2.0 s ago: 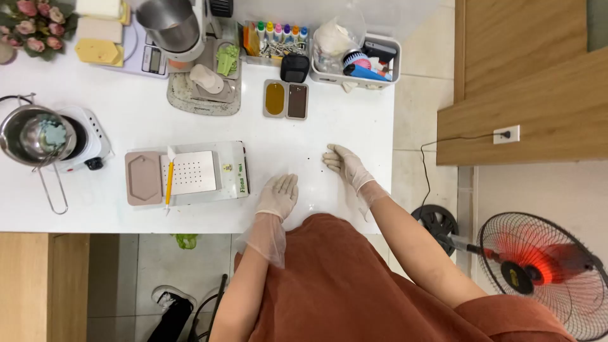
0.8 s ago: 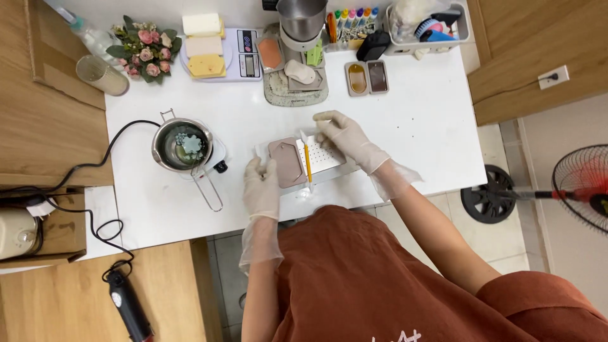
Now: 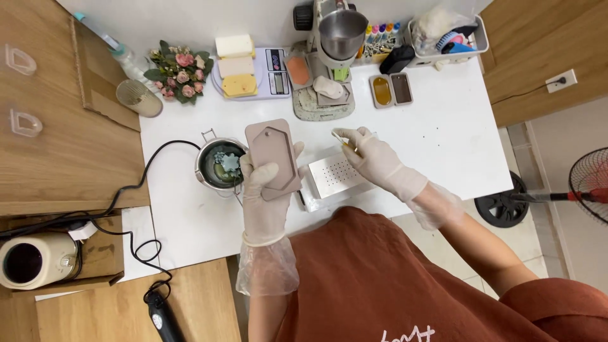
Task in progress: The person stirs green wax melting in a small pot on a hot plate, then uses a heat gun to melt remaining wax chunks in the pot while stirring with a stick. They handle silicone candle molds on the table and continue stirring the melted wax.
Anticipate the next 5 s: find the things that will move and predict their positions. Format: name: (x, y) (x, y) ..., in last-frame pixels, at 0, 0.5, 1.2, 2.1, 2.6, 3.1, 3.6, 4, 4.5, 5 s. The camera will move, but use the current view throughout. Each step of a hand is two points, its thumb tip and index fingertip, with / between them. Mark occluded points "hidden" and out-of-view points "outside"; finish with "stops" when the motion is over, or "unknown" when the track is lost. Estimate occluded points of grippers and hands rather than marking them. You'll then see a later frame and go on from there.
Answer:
taupe hexagon silicone mold: (273, 158) (295, 149) (285, 160) (215, 172) (209, 174) (212, 181) (209, 177) (242, 168) (291, 158) (341, 148)
yellow craft knife: (348, 143) (337, 152) (319, 147) (229, 162) (237, 152) (239, 151) (236, 159) (268, 165) (309, 158) (398, 157)
left hand: (271, 167)/(262, 144) (280, 150)/(268, 102) (268, 157)/(262, 113) (203, 172)/(207, 158) (198, 174)/(202, 158) (212, 177)/(219, 160) (208, 174)/(224, 152) (231, 166)/(240, 158) (336, 171)/(321, 160) (346, 164)/(323, 142)
right hand: (344, 149)/(336, 132) (341, 162)/(325, 144) (325, 161)/(321, 150) (235, 165)/(233, 158) (243, 157)/(242, 156) (243, 154)/(243, 156) (244, 163)/(241, 160) (257, 153)/(257, 160) (321, 155)/(310, 155) (362, 164)/(373, 144)

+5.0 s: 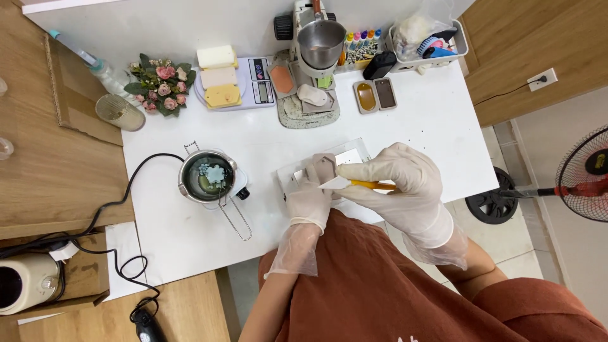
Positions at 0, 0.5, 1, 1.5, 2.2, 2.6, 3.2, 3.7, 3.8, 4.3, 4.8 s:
taupe hexagon silicone mold: (324, 168) (303, 196) stops
yellow craft knife: (366, 184) (330, 167) (272, 176) (246, 180) (236, 175) (233, 177) (229, 182) (232, 189) (233, 188) (240, 179) (236, 186)
small steel melting pot with wire handle: (208, 176) (208, 176) (208, 176) (202, 188) (200, 194) stops
left hand: (329, 183)/(307, 162) (308, 197)/(298, 185) (228, 217)/(237, 212) (226, 205)/(251, 198) (224, 211)/(248, 205) (238, 208)/(246, 206) (212, 210)/(245, 207) (217, 206)/(244, 213) stops
right hand: (338, 188)/(346, 169) (317, 174)/(319, 154) (267, 184)/(266, 175) (246, 185)/(237, 178) (243, 167)/(241, 167) (244, 177)/(246, 176) (237, 182)/(232, 181) (246, 188)/(238, 182) (248, 188)/(237, 182) (254, 180)/(235, 174) (244, 187)/(233, 183)

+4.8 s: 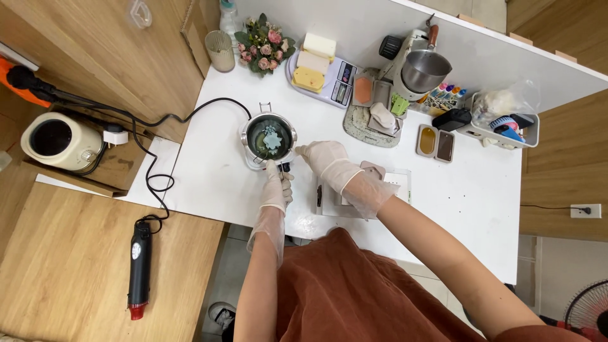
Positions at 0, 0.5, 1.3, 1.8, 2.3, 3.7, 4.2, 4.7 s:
right hand: (306, 155)/(296, 147) (297, 149)/(293, 144) (292, 149)/(286, 143) (314, 156)/(292, 143) (320, 157)/(298, 146) (309, 151)/(294, 141) (313, 158)/(296, 148) (316, 161)/(297, 151)

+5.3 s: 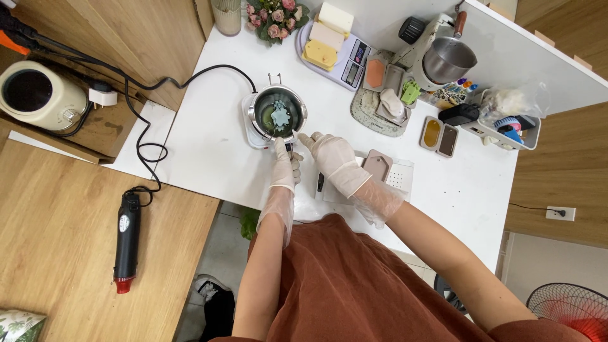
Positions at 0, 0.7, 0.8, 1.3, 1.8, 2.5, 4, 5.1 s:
right hand: (320, 149)/(302, 132) (326, 154)/(306, 132) (322, 152)/(304, 133) (322, 141)/(308, 126) (328, 146)/(307, 125) (331, 145)/(311, 123) (306, 143)/(307, 139) (318, 155)/(293, 131)

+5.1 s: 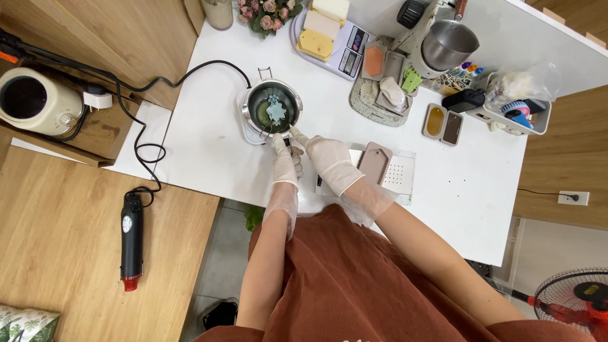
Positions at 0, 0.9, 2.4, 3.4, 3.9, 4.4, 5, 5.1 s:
yellow craft knife: (295, 131) (296, 127) (421, 163) (383, 178) stops
small steel melting pot with wire handle: (272, 107) (272, 107) (249, 117) stops
black heat gun with red nozzle: (131, 241) (131, 241) (131, 241) (131, 241) (131, 241) (131, 241) (71, 275) (51, 282)
left hand: (274, 133)/(297, 155) (274, 132)/(298, 153) (277, 138)/(291, 148) (258, 216)/(276, 207) (232, 289)/(242, 273) (174, 268)/(148, 278) (67, 272)/(73, 266) (52, 270)/(61, 266)
right hand: (318, 150)/(292, 126) (317, 143)/(300, 120) (411, 170)/(421, 170) (446, 167)/(447, 160) (409, 170)/(406, 156) (312, 202)/(309, 182) (170, 273)/(159, 238) (147, 283)/(136, 233)

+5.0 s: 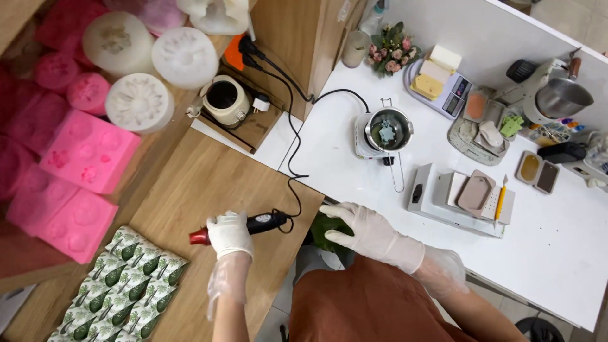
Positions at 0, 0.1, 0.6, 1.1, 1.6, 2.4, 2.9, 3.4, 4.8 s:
black heat gun with red nozzle: (239, 227) (239, 224) (298, 206) (375, 204) (457, 181) (448, 199) (420, 187) (405, 183) (416, 181)
left hand: (238, 223)/(241, 221) (242, 217)/(246, 216) (303, 203)/(298, 197) (392, 205)/(360, 193) (409, 152)/(404, 149) (381, 178)/(381, 186) (358, 167)/(363, 182) (357, 161)/(363, 177) (354, 159)/(360, 176)
right hand: (332, 235)/(329, 208) (321, 236)/(318, 200) (355, 223)/(345, 195) (370, 237)/(365, 204) (470, 208)/(441, 204) (462, 219)/(435, 220) (434, 201)/(416, 196) (415, 197)/(399, 193) (432, 189)/(414, 185)

